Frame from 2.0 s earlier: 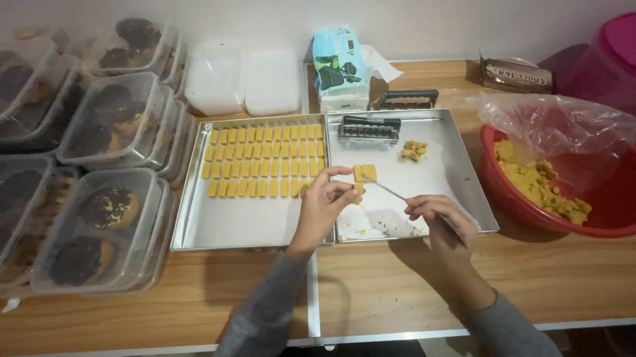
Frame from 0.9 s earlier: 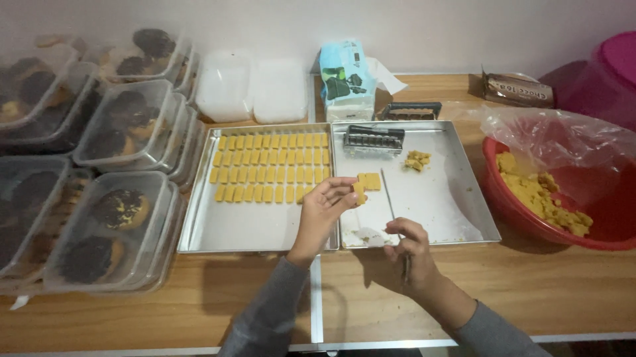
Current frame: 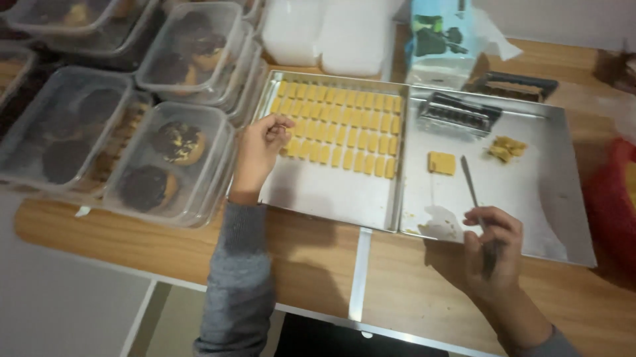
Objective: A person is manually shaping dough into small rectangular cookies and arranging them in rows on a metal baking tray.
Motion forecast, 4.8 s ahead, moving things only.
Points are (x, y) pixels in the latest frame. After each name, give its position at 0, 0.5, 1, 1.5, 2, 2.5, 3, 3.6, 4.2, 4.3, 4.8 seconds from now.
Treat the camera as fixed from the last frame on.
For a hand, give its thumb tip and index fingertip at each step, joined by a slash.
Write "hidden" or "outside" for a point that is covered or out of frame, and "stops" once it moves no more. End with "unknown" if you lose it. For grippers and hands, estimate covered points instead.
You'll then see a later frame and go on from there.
metal spatula knife: (479, 213) (475, 209) (478, 209) (481, 208) (482, 208) (482, 208) (485, 207) (487, 206) (490, 206) (489, 207) (503, 202)
rectangular yellow dough piece: (285, 139) (273, 132) hidden hidden hidden hidden hidden hidden hidden hidden hidden
left hand: (284, 133)/(293, 129) (267, 125)/(280, 122) (268, 135)/(278, 122) (264, 128)/(267, 128) (265, 130)/(267, 131) (262, 134)/(265, 134) (259, 139)/(263, 137) (259, 138)/(262, 135) (254, 145)/(261, 130) (254, 145)/(260, 131) (257, 143)/(259, 140)
right hand: (473, 233)/(480, 240) (474, 229)/(482, 238) (476, 227)/(483, 233) (477, 223)/(486, 231) (477, 223)/(485, 229) (479, 223)/(487, 229) (482, 222)/(490, 229) (484, 222)/(491, 229) (485, 222)/(492, 229) (485, 223)/(493, 229) (499, 216)/(508, 224)

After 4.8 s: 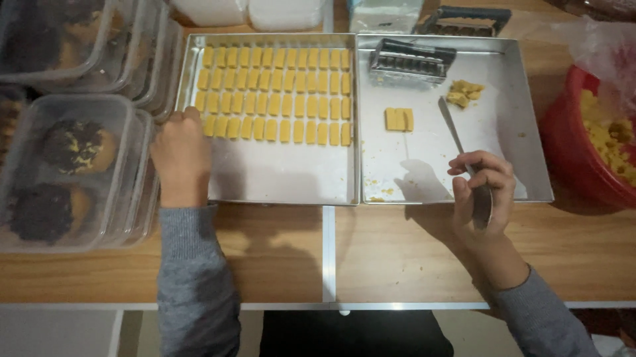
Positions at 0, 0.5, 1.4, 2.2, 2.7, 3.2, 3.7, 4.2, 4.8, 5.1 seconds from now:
metal spatula knife: (466, 162) (450, 182) (438, 185) (426, 184) (431, 184) (429, 181) (427, 182) (425, 166) (469, 154) (477, 155)
rectangular yellow dough piece: (408, 120) (408, 120) (408, 120) (408, 120) (408, 120) (410, 120) (408, 120) (406, 112) (407, 95) (418, 93)
left hand: (191, 131)/(193, 126) (304, 129)/(312, 121) (368, 166)/(370, 157) (374, 186)/(375, 175) (371, 186)/(374, 175) (371, 185)/(373, 176) (368, 185)/(372, 177) (370, 186)/(371, 178) (380, 131)/(387, 121) (417, 96)/(402, 89)
right hand: (462, 178)/(472, 184) (425, 202)/(435, 185) (419, 198)/(424, 188) (409, 195)/(415, 184) (414, 192)/(415, 187) (410, 187)/(411, 183) (411, 189)/(409, 185) (415, 186)/(415, 165) (463, 166)/(459, 153) (478, 160)/(468, 149)

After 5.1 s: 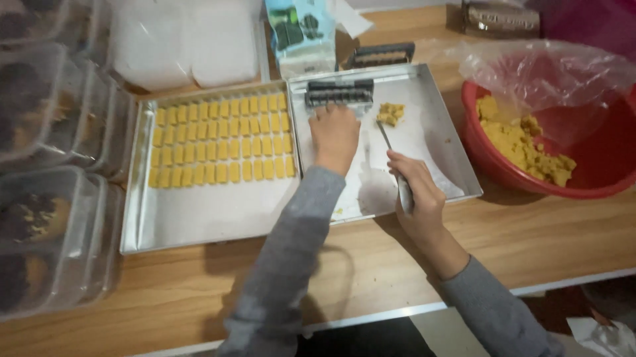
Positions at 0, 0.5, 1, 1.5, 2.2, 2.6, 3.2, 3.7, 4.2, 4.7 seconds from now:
metal spatula knife: (396, 167) (404, 164) (404, 162) (399, 162) (389, 165) (383, 176) (376, 200) (376, 200) (372, 201) (363, 207)
rectangular yellow dough piece: (347, 121) (359, 115) (357, 199) (364, 189) (348, 173) (334, 166) (329, 158) stops
left hand: (355, 122)/(341, 118) (356, 121)/(357, 109) (352, 180)/(354, 165) (364, 193)/(364, 180) (343, 168)/(352, 155) (335, 161)/(338, 151) (327, 153)/(326, 143) (325, 152)/(325, 142) (332, 159)/(327, 140) (330, 156)/(332, 139)
right hand: (397, 171)/(387, 163) (405, 169)/(395, 162) (407, 164)/(396, 160) (403, 164)/(390, 162) (395, 173)/(385, 172) (388, 189)/(379, 187) (393, 216)/(384, 214) (395, 214)/(385, 212) (385, 222)/(375, 216) (368, 230)/(361, 224)

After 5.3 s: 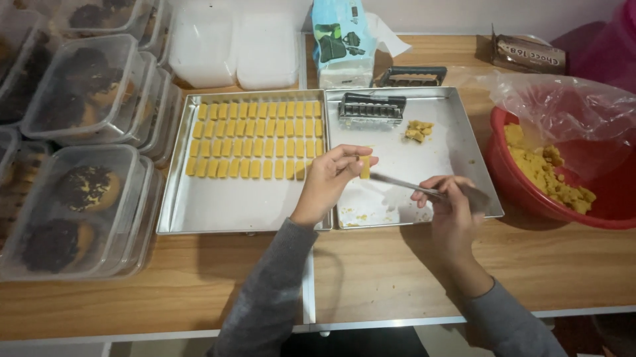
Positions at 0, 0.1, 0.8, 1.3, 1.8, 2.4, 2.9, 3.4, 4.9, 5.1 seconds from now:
metal spatula knife: (425, 190) (422, 190) (419, 189) (419, 188) (413, 210) (405, 213) (420, 200) (420, 193) (424, 187) (424, 187)
left hand: (366, 161)/(370, 148) (370, 166)/(376, 153) (373, 170)/(383, 160) (372, 169)/(380, 157) (367, 167)/(363, 142) (368, 167)/(363, 144) (371, 174)/(371, 150) (370, 172)/(374, 157) (364, 172)/(371, 164) (364, 174)/(372, 168)
right hand: (455, 183)/(443, 195) (450, 181)/(441, 191) (447, 180)/(439, 186) (450, 180)/(442, 189) (432, 228)/(423, 224) (416, 235)/(409, 230) (447, 189)/(438, 201) (449, 183)/(441, 191) (454, 180)/(446, 187) (454, 179)/(446, 187)

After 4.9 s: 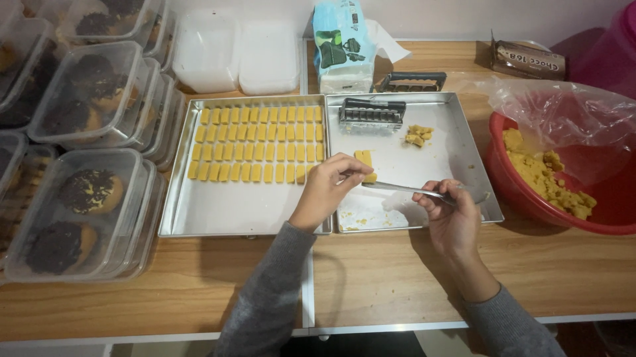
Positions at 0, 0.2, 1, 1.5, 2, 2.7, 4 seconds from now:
metal spatula knife: (423, 191) (424, 191) (422, 186) (414, 196) (420, 192) (432, 189) (402, 208)
left hand: (364, 176)/(371, 169) (364, 178)/(372, 172) (366, 179)/(355, 143) (362, 179)/(326, 123) (361, 179)/(336, 127) (366, 182)/(370, 159) (367, 176)/(361, 155)
right hand: (454, 184)/(445, 191) (453, 183)/(445, 191) (441, 192)/(431, 191) (423, 207)/(420, 206) (437, 197)/(427, 198) (464, 185)/(447, 191) (401, 226)/(400, 221)

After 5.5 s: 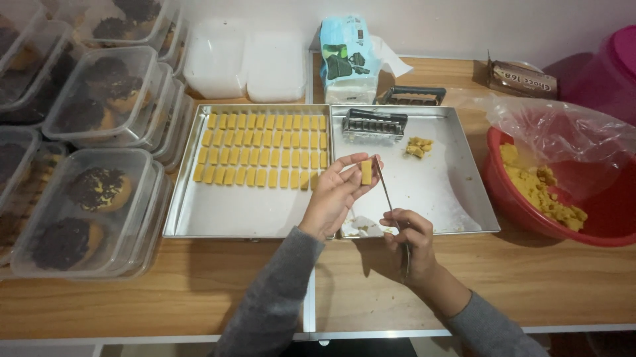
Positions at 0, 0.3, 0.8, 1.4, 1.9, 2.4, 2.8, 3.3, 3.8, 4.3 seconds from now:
metal spatula knife: (393, 213) (392, 213) (391, 217) (405, 205) (409, 200) (407, 202) (405, 202) (407, 201) (410, 202) (414, 202)
rectangular yellow dough piece: (367, 172) (367, 170) (369, 169) (361, 169) (299, 163) (299, 192) (320, 205) (322, 205) stops
left hand: (362, 172)/(364, 154) (362, 172)/(364, 151) (364, 175)/(366, 149) (359, 166)/(360, 154) (301, 167)/(291, 147) (301, 188)/(298, 174) (321, 196)/(317, 188) (315, 204)/(318, 194) (322, 214)/(326, 196) (327, 215)/(325, 194)
right hand: (387, 230)/(394, 236) (385, 230)/(392, 238) (382, 234)/(391, 242) (398, 226)/(408, 232) (410, 220)/(419, 225) (407, 220)/(414, 221) (407, 220)/(413, 222) (409, 219)/(415, 221) (411, 218)/(418, 220) (415, 217)/(421, 219)

